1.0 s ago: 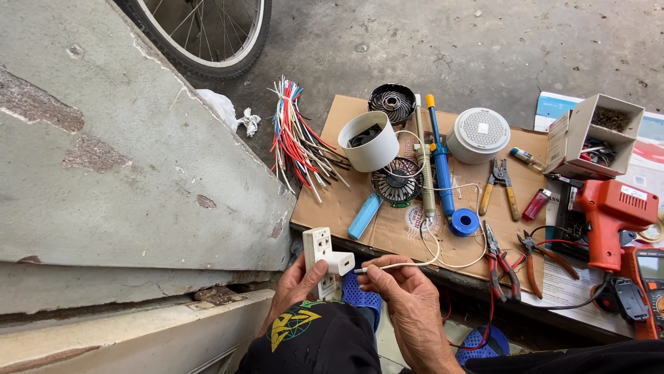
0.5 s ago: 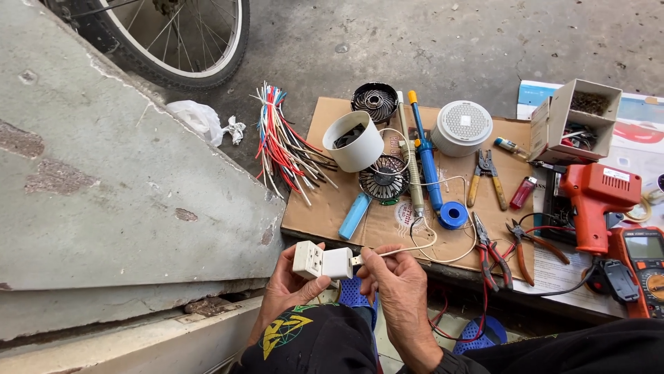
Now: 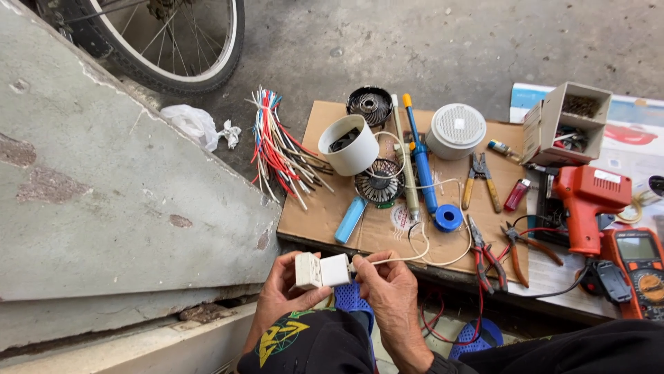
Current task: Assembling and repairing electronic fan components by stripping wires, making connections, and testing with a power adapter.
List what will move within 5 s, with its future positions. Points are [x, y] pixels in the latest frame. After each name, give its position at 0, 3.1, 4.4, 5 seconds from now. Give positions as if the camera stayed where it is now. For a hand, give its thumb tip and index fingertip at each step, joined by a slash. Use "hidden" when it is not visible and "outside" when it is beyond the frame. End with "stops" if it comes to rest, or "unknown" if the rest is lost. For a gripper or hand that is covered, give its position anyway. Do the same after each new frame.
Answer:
white cylindrical fan housing: [349, 144] [337, 134] [365, 153] [392, 138]
white USB cable: [417, 257] [404, 266] stops
flat black fan grille: [380, 181] [380, 181] [393, 185] [402, 190]
left hand: [326, 292]/[310, 259] [331, 165]/[333, 164] [336, 183]/[335, 155] [342, 170]/[343, 140]
right hand: [357, 258]/[365, 268] [625, 113]/[580, 141] [491, 103]/[479, 128] [507, 105]/[494, 125]

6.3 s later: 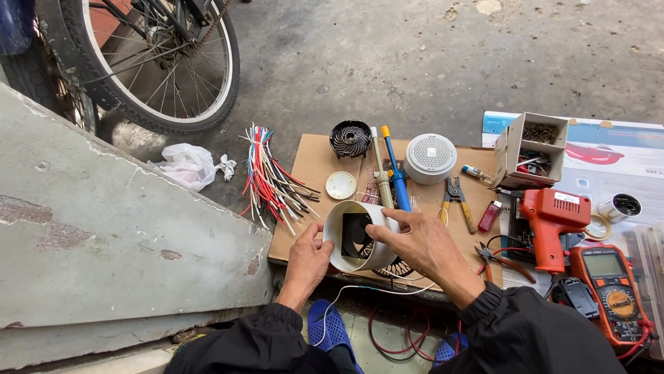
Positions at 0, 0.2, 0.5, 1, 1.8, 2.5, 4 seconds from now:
white cylindrical fan housing: [359, 236] [358, 235] [363, 233] [378, 224] [368, 221] [358, 212] [345, 205]
flat black fan grille: [394, 262] [392, 266] [396, 265] [407, 256] [397, 251] [381, 246] [377, 231]
left hand: [332, 245]/[337, 231] [327, 233]/[329, 236] [322, 223]/[327, 243] [303, 192]/[310, 197] [331, 234]/[341, 229] [337, 229]/[337, 226] [328, 226]/[346, 232]
right hand: [368, 232]/[382, 214] [367, 233]/[382, 216] [366, 225]/[384, 211] [395, 212]/[405, 203] [388, 207]/[396, 204] [373, 200]/[383, 199] [422, 247]/[424, 241]

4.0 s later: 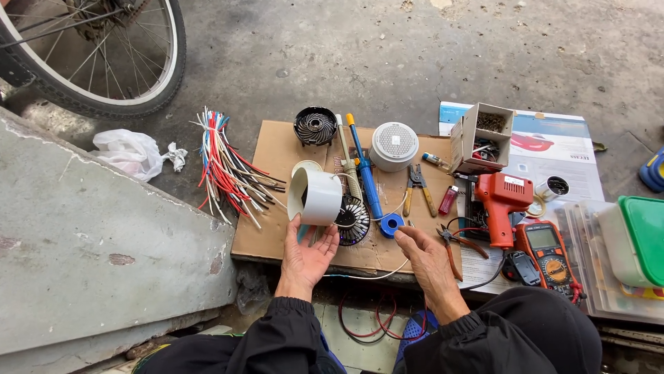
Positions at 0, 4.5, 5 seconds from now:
white cylindrical fan housing: [314, 195] [316, 176] [316, 176]
white USB cable: [363, 277] [306, 263] [326, 273]
right hand: [397, 235]/[396, 228] [293, 335]/[301, 321] [308, 317]/[308, 309]

